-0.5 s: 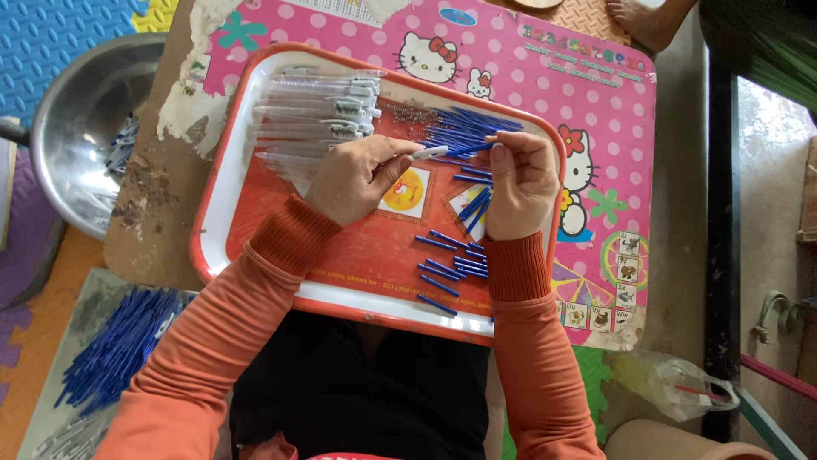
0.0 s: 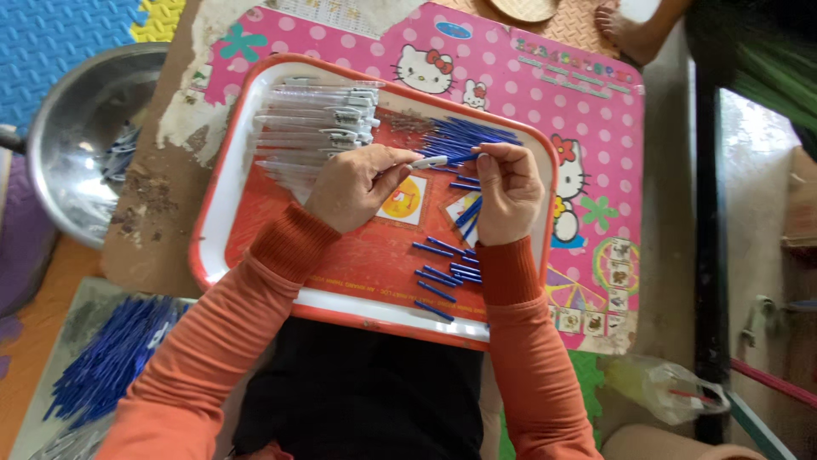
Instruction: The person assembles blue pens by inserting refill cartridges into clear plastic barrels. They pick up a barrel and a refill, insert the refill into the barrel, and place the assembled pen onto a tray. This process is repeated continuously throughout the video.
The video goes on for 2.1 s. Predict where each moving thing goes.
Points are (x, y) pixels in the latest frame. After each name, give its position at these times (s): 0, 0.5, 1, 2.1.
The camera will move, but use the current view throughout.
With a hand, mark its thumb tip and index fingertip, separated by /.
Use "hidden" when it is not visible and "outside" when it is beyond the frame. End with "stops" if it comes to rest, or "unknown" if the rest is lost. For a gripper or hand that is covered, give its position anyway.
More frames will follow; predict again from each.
right hand: (486, 156)/(486, 151) (495, 156)/(495, 152) (480, 155)/(479, 151) (452, 160)/(451, 156)

